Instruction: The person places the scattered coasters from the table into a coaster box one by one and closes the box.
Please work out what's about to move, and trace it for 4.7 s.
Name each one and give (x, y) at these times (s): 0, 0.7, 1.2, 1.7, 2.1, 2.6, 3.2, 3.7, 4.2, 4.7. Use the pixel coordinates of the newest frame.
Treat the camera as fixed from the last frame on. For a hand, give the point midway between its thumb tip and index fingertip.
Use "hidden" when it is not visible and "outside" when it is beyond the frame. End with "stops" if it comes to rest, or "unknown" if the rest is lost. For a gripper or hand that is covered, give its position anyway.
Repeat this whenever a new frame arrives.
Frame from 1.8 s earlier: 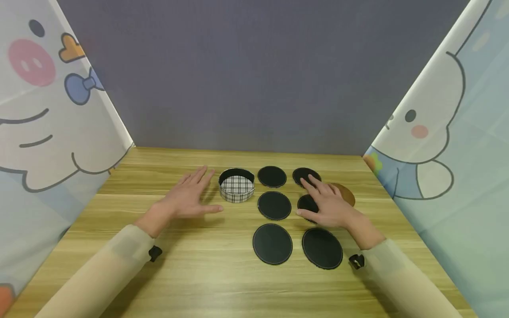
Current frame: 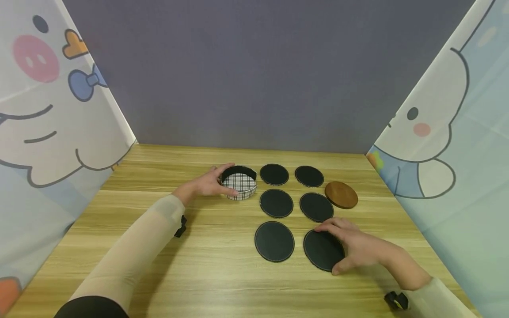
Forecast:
round black coaster: (324, 250) (319, 231) (299, 202) (275, 187) (263, 179) (247, 178) (237, 179) stops
right hand: (325, 258) (319, 240) (297, 207) (272, 190) (259, 182) (243, 180) (234, 181) (234, 181) (245, 180) (267, 201)

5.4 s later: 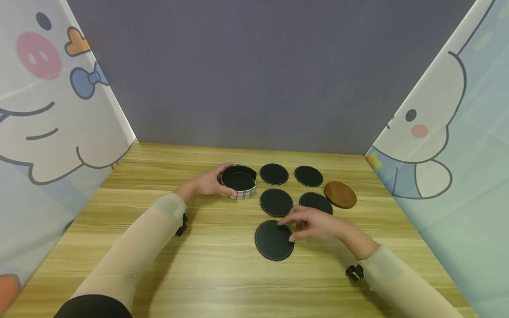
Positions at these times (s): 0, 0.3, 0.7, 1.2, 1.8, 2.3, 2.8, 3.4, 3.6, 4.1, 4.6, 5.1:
round black coaster: (274, 240) (273, 240) (270, 242) (270, 242) (269, 238) (268, 216) (265, 202) (260, 184) (257, 181) (251, 177) (240, 177) (239, 178)
right hand: (285, 238) (283, 247) (275, 249) (267, 254) (267, 248) (265, 224) (261, 208) (255, 188) (254, 183) (246, 179) (236, 179) (234, 180)

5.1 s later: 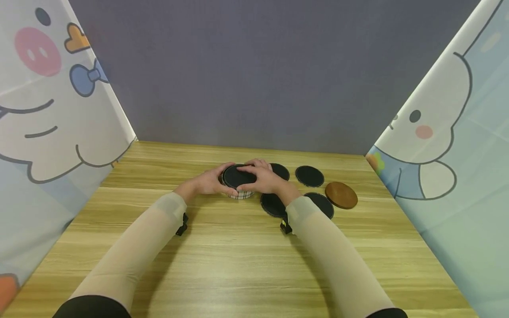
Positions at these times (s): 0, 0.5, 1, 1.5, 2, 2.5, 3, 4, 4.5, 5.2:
round black coaster: (274, 205) (274, 205) (274, 205) (281, 203) (277, 207) (273, 215) (273, 216) (271, 216) (270, 201) (258, 181)
right hand: (235, 179) (239, 178) (263, 188) (278, 200) (276, 211) (275, 217) (267, 218) (267, 222) (264, 207) (253, 184)

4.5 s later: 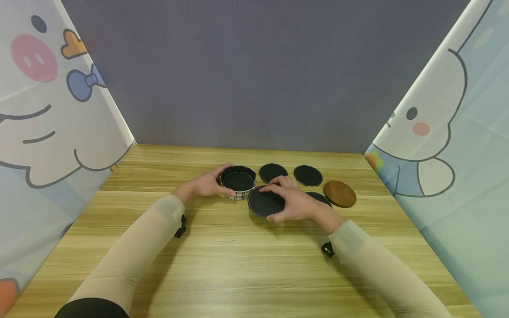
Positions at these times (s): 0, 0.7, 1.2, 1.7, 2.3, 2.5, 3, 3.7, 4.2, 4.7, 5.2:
round black coaster: (266, 201) (255, 182) (244, 179) (238, 178) stops
round black coaster: (320, 199) (320, 199) (320, 199) (320, 199) (320, 199) (320, 199) (320, 199) (320, 199) (317, 207) (314, 210) (309, 211)
right hand: (262, 207) (251, 185) (240, 181) (234, 180) (234, 181) (234, 181) (256, 183) (307, 197) (314, 205) (309, 207) (309, 208)

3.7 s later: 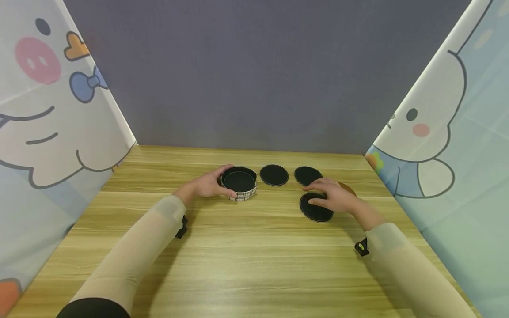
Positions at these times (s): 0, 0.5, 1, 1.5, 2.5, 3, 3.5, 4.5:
round black coaster: (317, 207) (317, 207) (314, 211) (307, 212) (305, 212) (290, 200) (271, 188) (240, 179)
right hand: (308, 198) (315, 206) (310, 208) (309, 209) (302, 219) (288, 205) (265, 192) (236, 182)

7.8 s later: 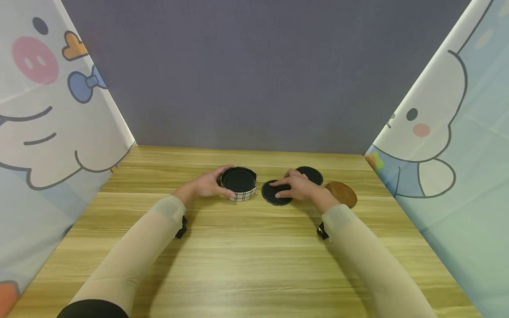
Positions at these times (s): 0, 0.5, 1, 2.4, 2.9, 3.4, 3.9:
round black coaster: (278, 193) (279, 198) (280, 200) (264, 184) (245, 180) (238, 178) (239, 179)
right hand: (273, 193) (275, 199) (276, 207) (259, 189) (240, 184) (232, 183) (234, 183)

